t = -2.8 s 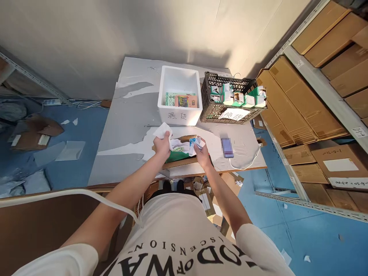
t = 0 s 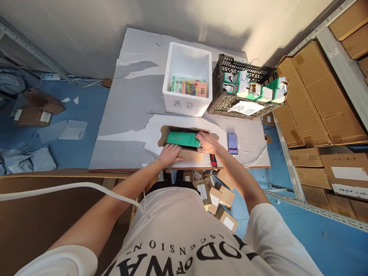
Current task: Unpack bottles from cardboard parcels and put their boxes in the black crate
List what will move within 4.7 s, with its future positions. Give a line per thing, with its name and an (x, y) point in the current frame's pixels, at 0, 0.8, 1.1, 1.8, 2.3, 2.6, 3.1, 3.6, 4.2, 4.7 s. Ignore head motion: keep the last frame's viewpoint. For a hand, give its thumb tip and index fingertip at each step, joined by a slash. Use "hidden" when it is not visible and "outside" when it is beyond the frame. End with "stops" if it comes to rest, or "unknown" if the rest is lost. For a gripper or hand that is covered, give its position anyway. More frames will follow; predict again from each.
open brown cardboard parcel: (185, 143) (181, 117) (181, 116) (179, 118) stops
green and white bottle box: (183, 140) (194, 145) (185, 149) (187, 149) (189, 148) (187, 153) (183, 156) (179, 156) (174, 150) (175, 150)
mint green bottle: hidden hidden hidden hidden hidden (188, 147) (185, 151) (183, 149) (197, 140) (187, 133)
left hand: (184, 159)/(180, 151) (174, 131)/(176, 124) (174, 137)/(177, 124) (183, 145)/(184, 138) (186, 153)/(188, 156) (189, 157)/(187, 141) (188, 164)/(188, 144) (183, 159)/(183, 144) (178, 152)/(169, 131) (176, 144)/(169, 129)
right hand: (199, 147)/(195, 138) (197, 155)/(195, 141) (183, 156)/(182, 144) (188, 154)/(188, 144) (190, 157)/(188, 158) (191, 158)/(189, 154) (187, 155)/(188, 146) (185, 155)/(183, 143) (214, 147)/(219, 133) (200, 148)/(193, 149)

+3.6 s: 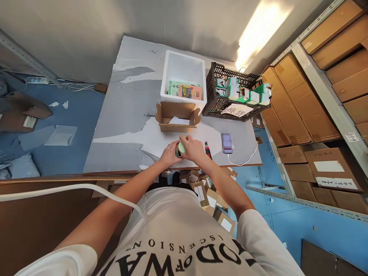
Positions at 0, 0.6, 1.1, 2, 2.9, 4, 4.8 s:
green and white bottle box: (179, 151) (176, 144) (178, 141) stops
mint green bottle: (182, 146) (196, 135) (186, 131) (191, 132) (194, 137) (198, 138) (198, 138)
left hand: (182, 157)/(182, 143) (177, 150)/(168, 131) (175, 143)/(169, 129) (191, 156)/(184, 138) (186, 159)/(186, 147) (193, 163)/(186, 151) (191, 161)/(189, 151)
right hand: (184, 153)/(182, 141) (212, 141)/(215, 128) (198, 144)/(192, 146) (206, 119)/(206, 113) (210, 114)/(203, 111) (211, 119)/(207, 112) (211, 121)/(203, 113)

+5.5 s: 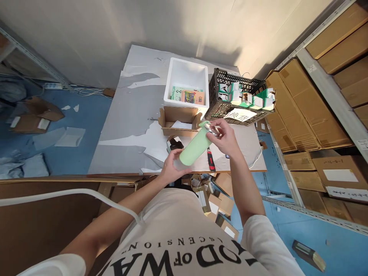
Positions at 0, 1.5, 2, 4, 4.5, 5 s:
green and white bottle box: (175, 145) (172, 147) (176, 149) (278, 80) (258, 89) (262, 89)
left hand: (190, 171)/(181, 151) (178, 155)/(172, 140) (177, 163)/(176, 146) (169, 153)/(165, 142) (165, 152)/(162, 144) (168, 134)/(163, 129)
right hand: (208, 134)/(211, 127) (173, 156)/(173, 143) (174, 159)/(175, 145) (284, 78)/(301, 75) (258, 89)/(269, 85) (208, 129)/(210, 125)

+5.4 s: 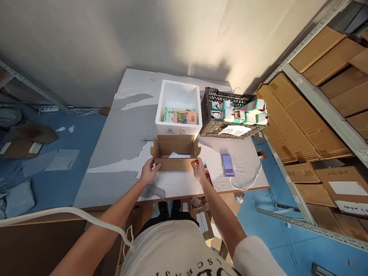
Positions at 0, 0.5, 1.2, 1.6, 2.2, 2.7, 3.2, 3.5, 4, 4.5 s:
open brown cardboard parcel: (175, 153) (175, 172) (174, 173) (173, 173) (172, 174) (169, 173) (170, 173) (173, 173) stops
red and black utility knife: (208, 175) (208, 175) (208, 175) (208, 175) (207, 173) (167, 172) (188, 171) (208, 172) (210, 168) (212, 166)
left hand: (160, 164)/(158, 160) (159, 176)/(158, 170) (158, 187)/(156, 178) (159, 178)/(156, 174) (165, 187)/(166, 181) (162, 187)/(167, 180) (163, 186)/(166, 179) (164, 185)/(168, 179) (164, 186)/(166, 180) (164, 185)/(152, 173)
right hand: (191, 163)/(191, 159) (194, 172)/(192, 169) (193, 187)/(193, 183) (192, 174)/(193, 177) (208, 179)/(210, 172) (173, 177)/(162, 173) (197, 175)/(182, 172) (220, 177)/(203, 174) (210, 179)/(211, 169) (207, 176)/(210, 167)

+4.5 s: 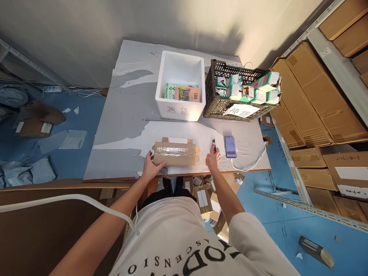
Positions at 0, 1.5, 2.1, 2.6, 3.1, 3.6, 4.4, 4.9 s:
left hand: (165, 163)/(154, 151) (209, 192)/(207, 187) (114, 196)/(116, 193) outside outside outside (108, 224)/(106, 228) (123, 213)/(123, 215)
right hand: (208, 157)/(212, 149) (229, 208)/(231, 200) (167, 161)/(165, 155) (87, 206)/(85, 199) (60, 230)/(60, 218) (72, 220)/(73, 212) unknown

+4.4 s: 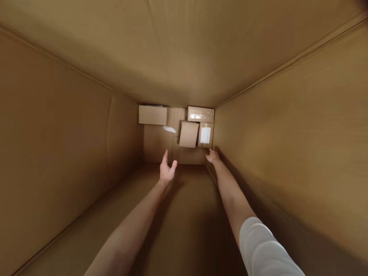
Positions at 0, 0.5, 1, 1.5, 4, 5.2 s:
sealed cardboard parcel with white label: (205, 135) (205, 135) (206, 141) (206, 135) (189, 140) hidden
left hand: (176, 161)/(167, 150) (181, 163)/(175, 155) (189, 162)/(182, 154) (205, 155)/(201, 149) (175, 140)/(176, 139) unknown

